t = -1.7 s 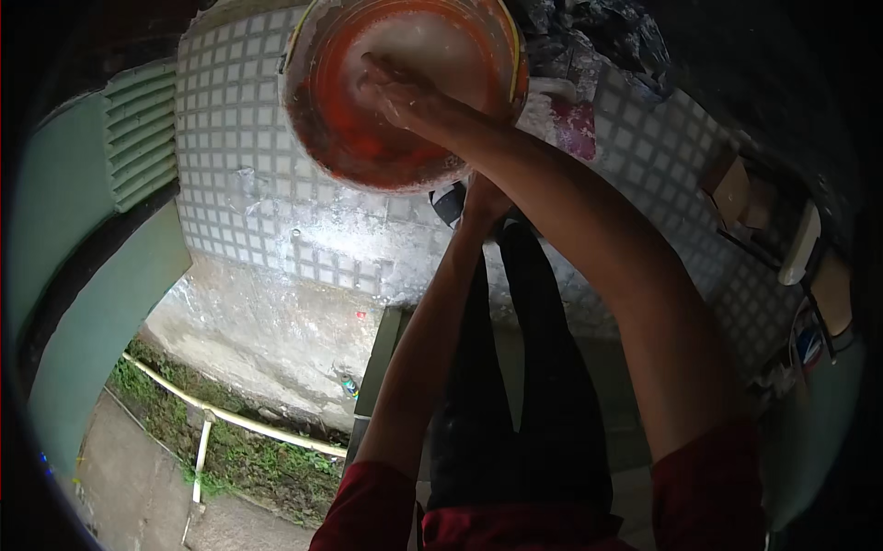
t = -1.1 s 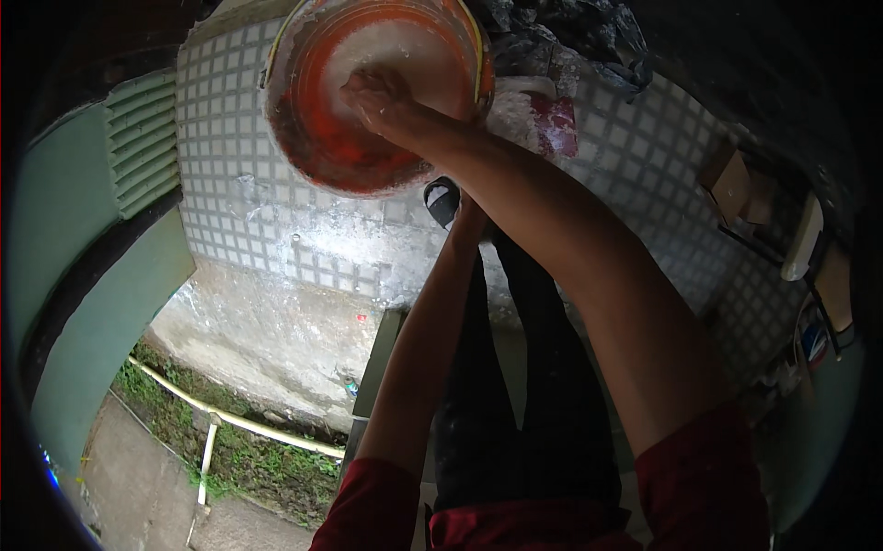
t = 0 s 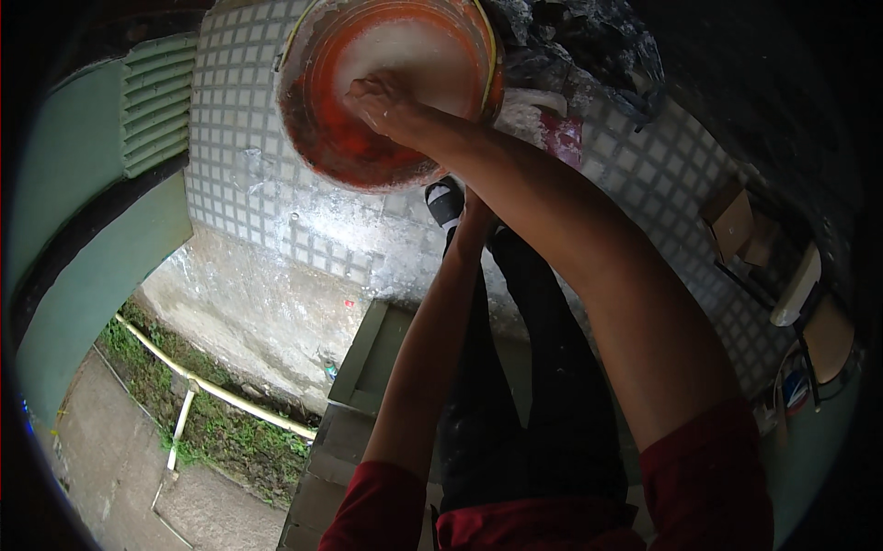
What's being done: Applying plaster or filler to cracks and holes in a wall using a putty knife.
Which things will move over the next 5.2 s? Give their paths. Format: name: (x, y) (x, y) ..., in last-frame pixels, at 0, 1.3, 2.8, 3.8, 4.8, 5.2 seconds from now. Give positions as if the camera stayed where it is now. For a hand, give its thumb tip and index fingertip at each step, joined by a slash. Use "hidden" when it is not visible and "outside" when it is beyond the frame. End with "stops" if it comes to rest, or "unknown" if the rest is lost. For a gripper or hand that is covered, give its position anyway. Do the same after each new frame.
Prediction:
white plastic tray of filler: (524, 123) (521, 148) (719, 488) (701, 517) (662, 538) (632, 545)
red plastic putty scraper: (560, 139) (563, 151) (729, 545) (700, 549) outside outside
left hand: (510, 165)/(495, 140) (489, 149)/(489, 129) (747, 501)/(742, 470) (730, 511)/(715, 501) (688, 537)/(668, 527) (653, 550)/(635, 536)
right hand: (358, 108)/(348, 104) (568, 162)/(573, 145) (718, 540)/(726, 528) (691, 549)/(691, 542) outside outside

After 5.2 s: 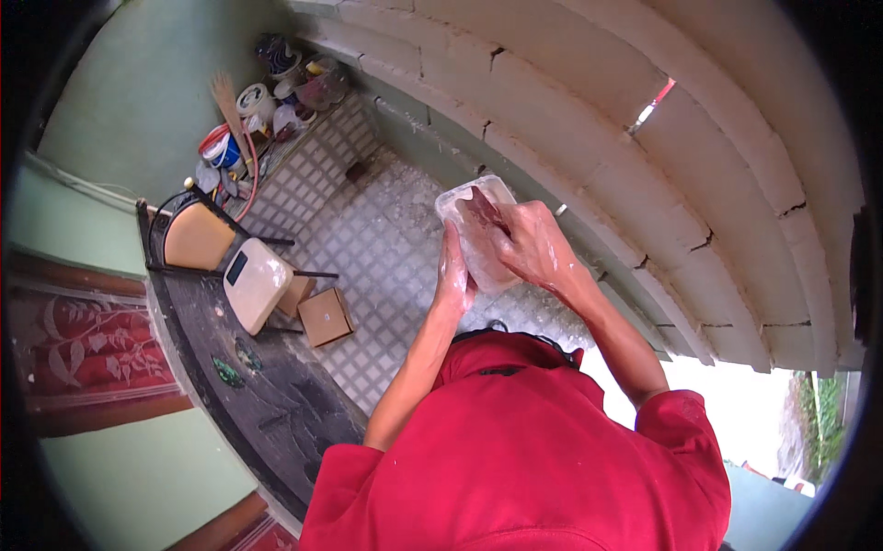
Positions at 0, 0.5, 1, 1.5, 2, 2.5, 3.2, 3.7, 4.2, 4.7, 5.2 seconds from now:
white plastic tray of filler: (481, 233) (528, 220) (523, 203) (493, 204) (503, 223) (542, 246) (610, 318) (610, 328) (612, 332) (615, 334) (620, 353)
red plastic putty scraper: (483, 219) (558, 203) (538, 185) (499, 194) (547, 218) (567, 240) (647, 321) (657, 333) (648, 334) (664, 345) (657, 362)
left hand: (445, 222)/(472, 210) (493, 204)/(518, 199) (495, 174)/(527, 184) (467, 176)/(498, 193) (477, 183)/(510, 205) (528, 210)/(558, 230) (599, 280)/(618, 292) (600, 294)/(617, 302) (606, 299)/(623, 308) (606, 301)/(621, 311) (618, 311)/(630, 328)
right hand: (498, 234)/(499, 223) (565, 217)/(563, 202) (540, 196)/(542, 189) (500, 218)/(504, 203) (539, 227)/(548, 224) (565, 256)/(572, 245) (643, 337)/(646, 323) (655, 350)/(655, 341) (647, 349)/(645, 339) (661, 358)/(661, 349) (665, 383)/(668, 360)

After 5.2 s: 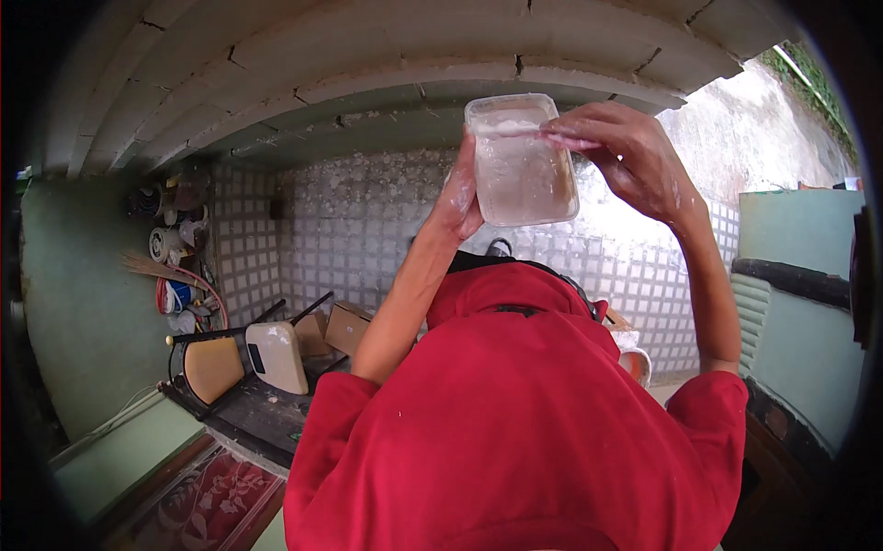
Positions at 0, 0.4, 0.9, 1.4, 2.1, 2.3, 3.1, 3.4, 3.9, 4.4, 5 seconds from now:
white plastic tray of filler: (521, 161) (520, 163) (521, 159) (512, 148) (511, 143) (516, 136) (512, 140) (515, 142) (513, 138) (523, 149) (524, 149)
red plastic putty scraper: (549, 136) (578, 170) (585, 159) (589, 143) (606, 95) (583, 59) (581, 116) (590, 118) (602, 119) (582, 58) (574, 66)
left hand: (464, 128)/(517, 130) (467, 123)/(523, 129) (469, 126)/(516, 129) (456, 116)/(504, 119) (454, 110)/(504, 111) (459, 105)/(512, 106) (459, 112)/(505, 112) (459, 116)/(506, 116) (454, 116)/(502, 114) (470, 116)/(511, 121) (475, 116)/(509, 122)
right hand: (585, 149)/(561, 123) (602, 170)/(571, 150) (623, 168)/(588, 144) (629, 159)/(600, 129) (647, 114)/(626, 84) (628, 94)/(606, 61) (600, 118)/(605, 130) (610, 121)/(614, 134) (624, 123)/(627, 138) (611, 52)/(590, 18) (574, 39)/(561, 41)

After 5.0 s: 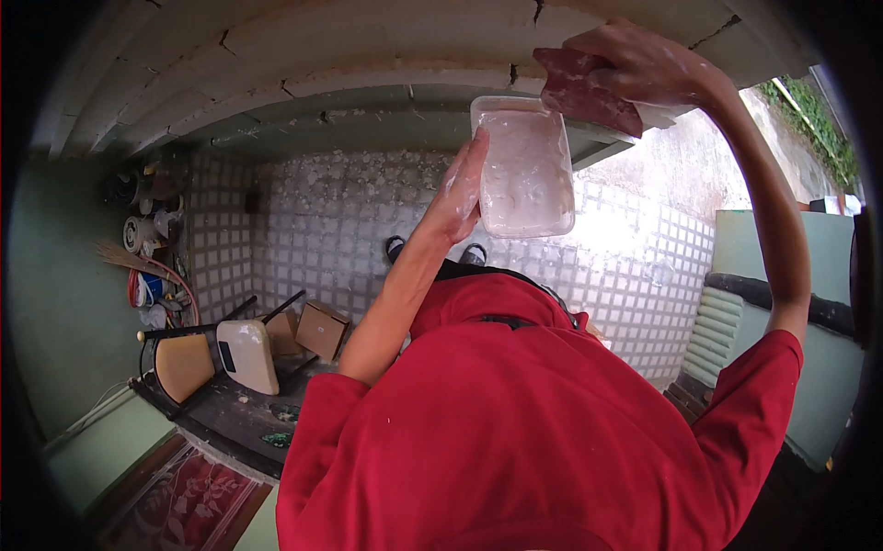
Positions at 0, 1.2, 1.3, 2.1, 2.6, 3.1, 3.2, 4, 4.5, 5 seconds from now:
red plastic putty scraper: (585, 91) (571, 128) (569, 122) (562, 131) (560, 140) (563, 172) (566, 145) (563, 150) (570, 162) (530, 139)
left hand: (481, 130)/(510, 137) (489, 124)/(520, 130) (493, 125)/(522, 130) (496, 128)/(527, 128) (496, 133)/(526, 134) (498, 139)/(530, 146) (499, 135)/(526, 139) (494, 141)/(516, 138) (489, 139)/(511, 140) (488, 132)/(511, 129)
right hand: (591, 65)/(575, 64) (573, 133)/(553, 113) (568, 126)/(553, 107) (567, 133)/(564, 119) (563, 147)/(567, 143) (572, 170)/(566, 163) (574, 140)/(570, 137) (578, 137)/(577, 128) (585, 156)/(583, 151) (549, 158)/(546, 144)

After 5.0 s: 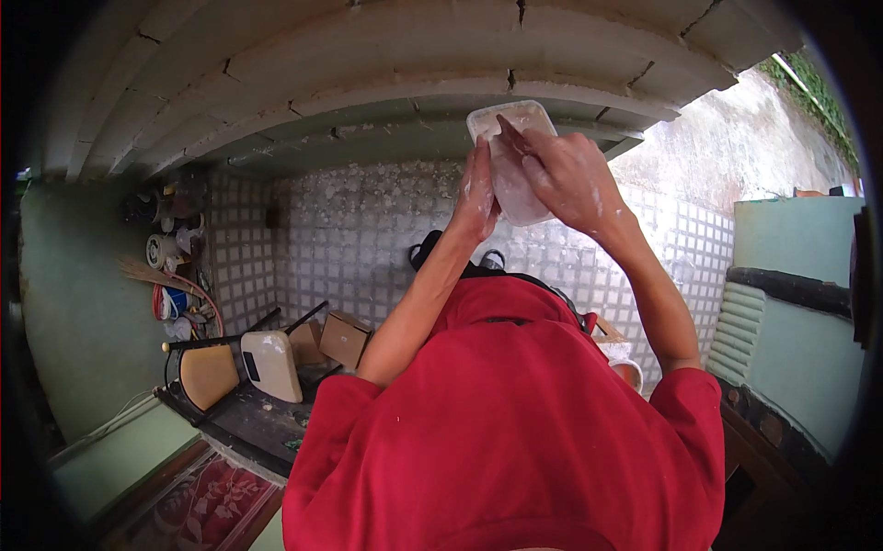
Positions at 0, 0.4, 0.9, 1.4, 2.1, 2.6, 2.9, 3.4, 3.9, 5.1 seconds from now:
white plastic tray of filler: (515, 163) (521, 153) (534, 132) (533, 121) (535, 108) (524, 104) (508, 114) (503, 121) (491, 134) (448, 148)
red plastic putty scraper: (515, 142) (554, 125) (553, 115) (582, 130) (581, 103) (563, 62) (563, 45) (557, 43) (626, 51) (576, 36)
left hand: (476, 139)/(503, 134) (479, 125)/(509, 126) (497, 98)/(523, 105) (494, 94)/(516, 100) (499, 85)/(518, 88) (489, 89)/(508, 89) (471, 98)/(490, 98) (467, 103)/(485, 102) (456, 119)/(472, 118) unknown
right hand: (534, 159)/(532, 146) (567, 132)/(563, 122) (573, 126)/(571, 111) (600, 139)/(595, 126) (598, 113)/(588, 112) (573, 73)/(566, 67) (562, 42)/(554, 40) (556, 51)/(546, 57) (615, 72)/(620, 56) (556, 47)/(565, 33)

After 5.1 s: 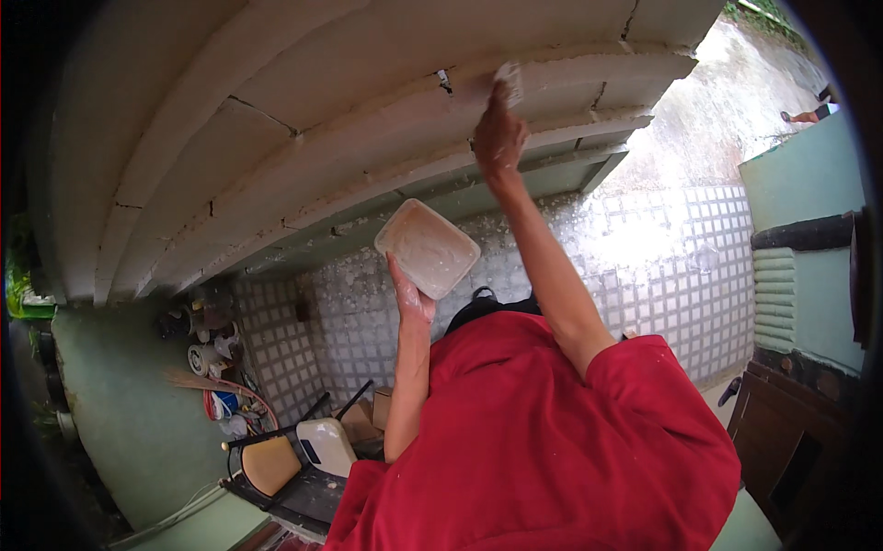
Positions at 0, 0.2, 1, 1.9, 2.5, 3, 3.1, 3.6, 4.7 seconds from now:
white plastic tray of filler: (424, 245) (418, 250) hidden (433, 244) (456, 236) (469, 235) (469, 235) (467, 235) (483, 213)
red plastic putty scraper: (508, 85) (461, 107) (482, 104) (589, 99) (592, 71) (579, 78) (575, 84) (566, 82) (546, 145)
right hand: (492, 107)/(496, 86) (464, 141)/(461, 112) (493, 143)/(490, 108) (592, 100)/(589, 98) (597, 68)/(590, 67) (572, 76)/(565, 79) (575, 86)/(567, 89) (565, 109)/(565, 78) (549, 147)/(547, 144)

